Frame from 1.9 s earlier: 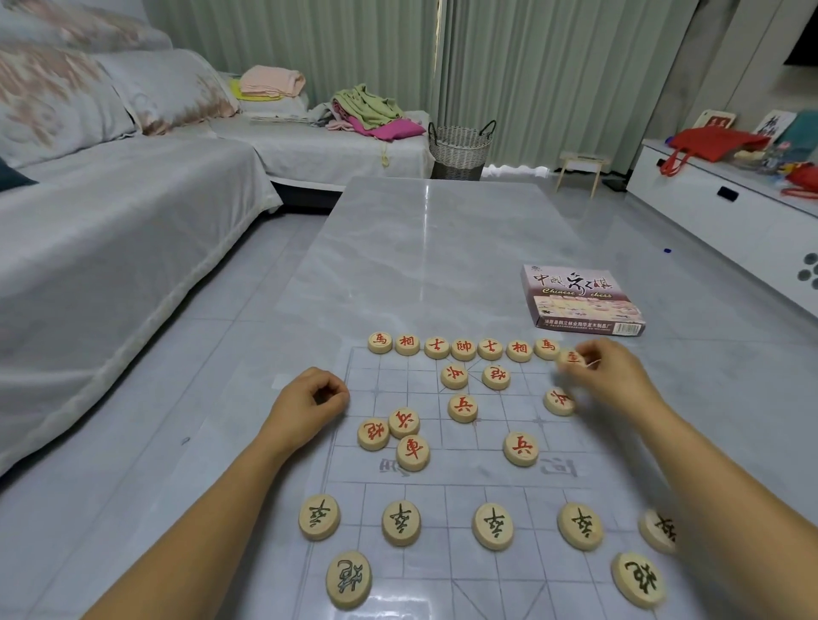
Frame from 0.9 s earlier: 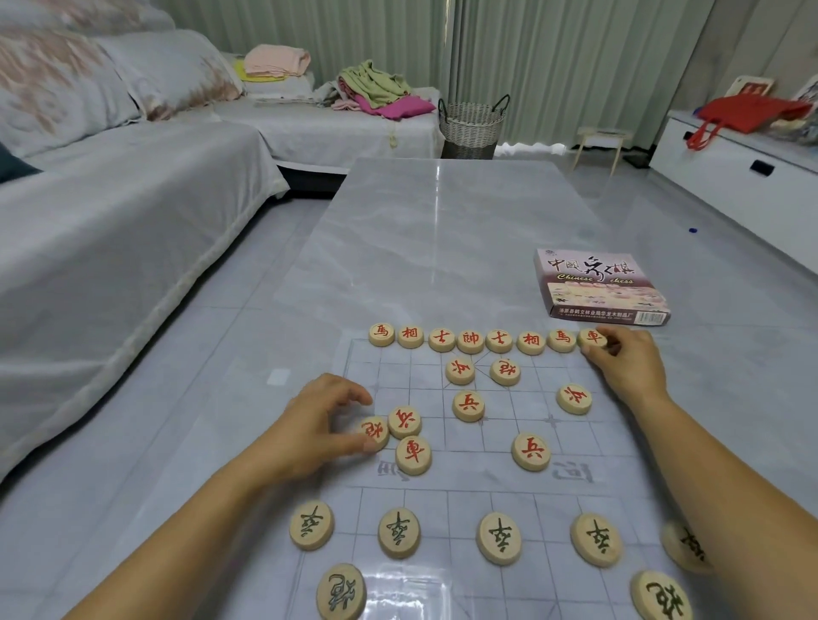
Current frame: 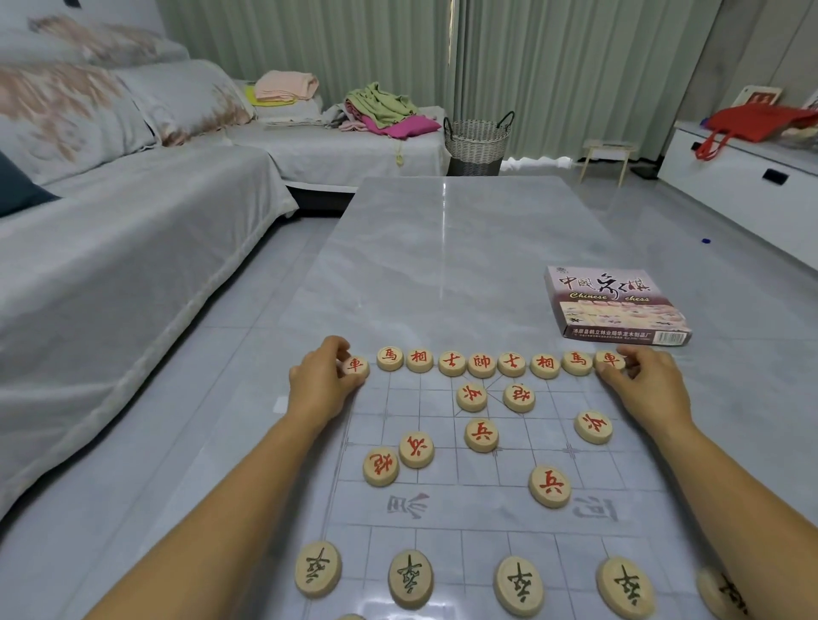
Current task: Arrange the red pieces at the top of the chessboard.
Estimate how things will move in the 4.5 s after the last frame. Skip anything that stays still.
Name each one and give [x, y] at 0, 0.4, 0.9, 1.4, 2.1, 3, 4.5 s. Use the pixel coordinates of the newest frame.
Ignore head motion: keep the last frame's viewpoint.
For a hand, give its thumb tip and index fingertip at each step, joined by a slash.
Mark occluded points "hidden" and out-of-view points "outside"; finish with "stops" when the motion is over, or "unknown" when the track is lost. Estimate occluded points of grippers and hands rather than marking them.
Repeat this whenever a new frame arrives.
red cannon (炮) piece: [519, 398] [519, 398] [519, 398] [519, 398] hidden [578, 416] [594, 415]
red cannon (炮) piece: [381, 467] [381, 467] [381, 467] [381, 467] [381, 467] [381, 467] [358, 431]
left hand: [365, 367]/[347, 343] [363, 366]/[353, 343] [361, 361]/[343, 332] [348, 404]/[350, 407] [347, 407]/[348, 408] [342, 404]/[347, 408] [375, 441]/[368, 414]
right hand: [598, 360]/[619, 348] [598, 361]/[617, 351] [597, 361]/[619, 348] [609, 352]/[614, 342] [587, 378]/[619, 388] [571, 395]/[590, 404] [575, 421]/[583, 402]

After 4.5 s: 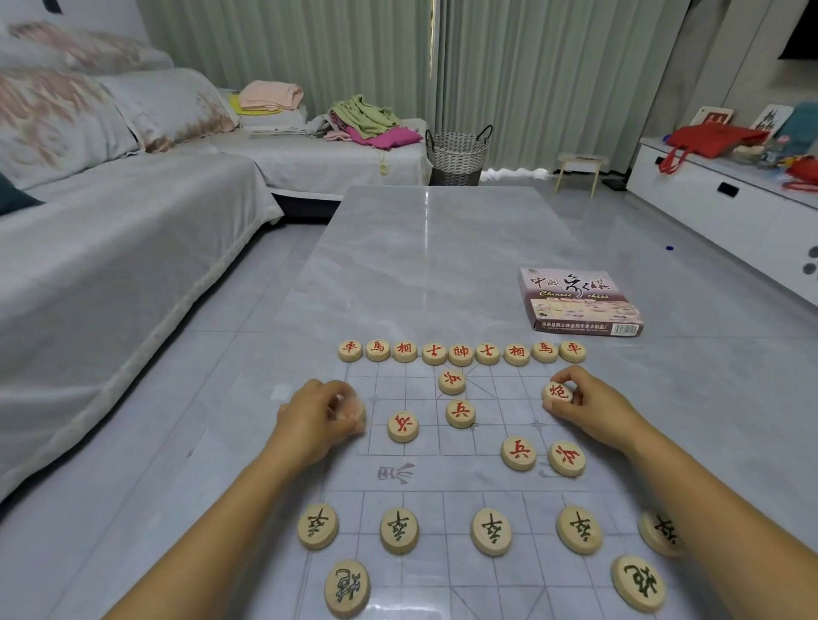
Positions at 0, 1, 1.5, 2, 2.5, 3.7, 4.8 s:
red cannon (炮) piece: [350, 412] [368, 395] stops
red soldier (兵) piece: [451, 381] [451, 381] [451, 381] [452, 382] [330, 423] stops
left hand: [366, 420]/[359, 396] [377, 399]/[369, 381] [383, 397]/[361, 383] [453, 372]/[453, 349] [347, 427]/[327, 407] [337, 425]/[333, 398] [337, 429]/[328, 402]
right hand: [542, 400]/[548, 383] [543, 397]/[550, 383] [542, 399]/[550, 382] [542, 398]/[550, 382] [543, 398]/[550, 380] [387, 425]/[407, 398] [498, 390]/[505, 362]

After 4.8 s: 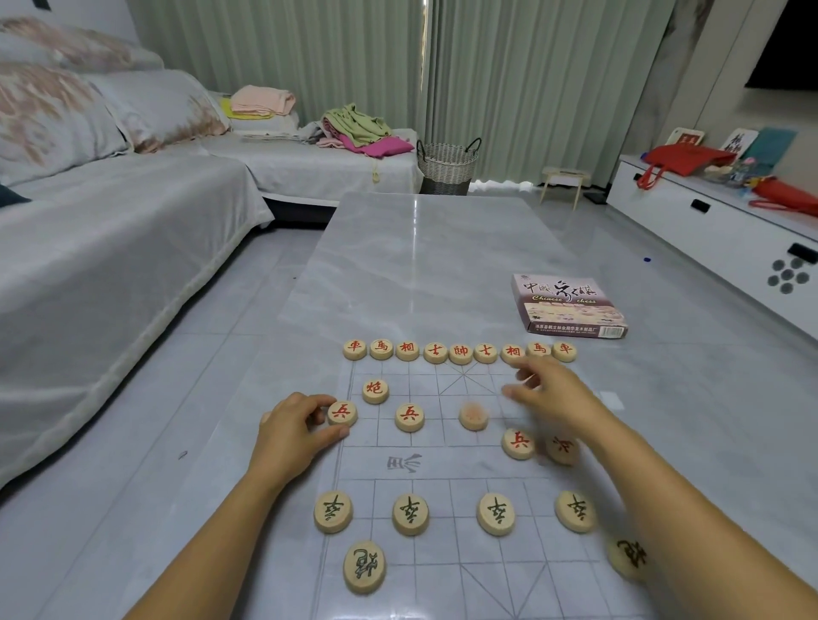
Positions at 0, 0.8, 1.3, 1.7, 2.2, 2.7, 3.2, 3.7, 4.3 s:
red soldier (兵) piece: [518, 442] [537, 416] stops
red soldier (兵) piece: [562, 449] [562, 449] [562, 449] [612, 407] [596, 414] stops
right hand: [499, 384]/[505, 359] [528, 422]/[526, 394] [548, 413]/[560, 395] [603, 410]/[616, 403] [583, 423]/[598, 407] [576, 421]/[600, 399] [592, 427]/[593, 396] [594, 427]/[595, 401] [593, 430]/[599, 400]

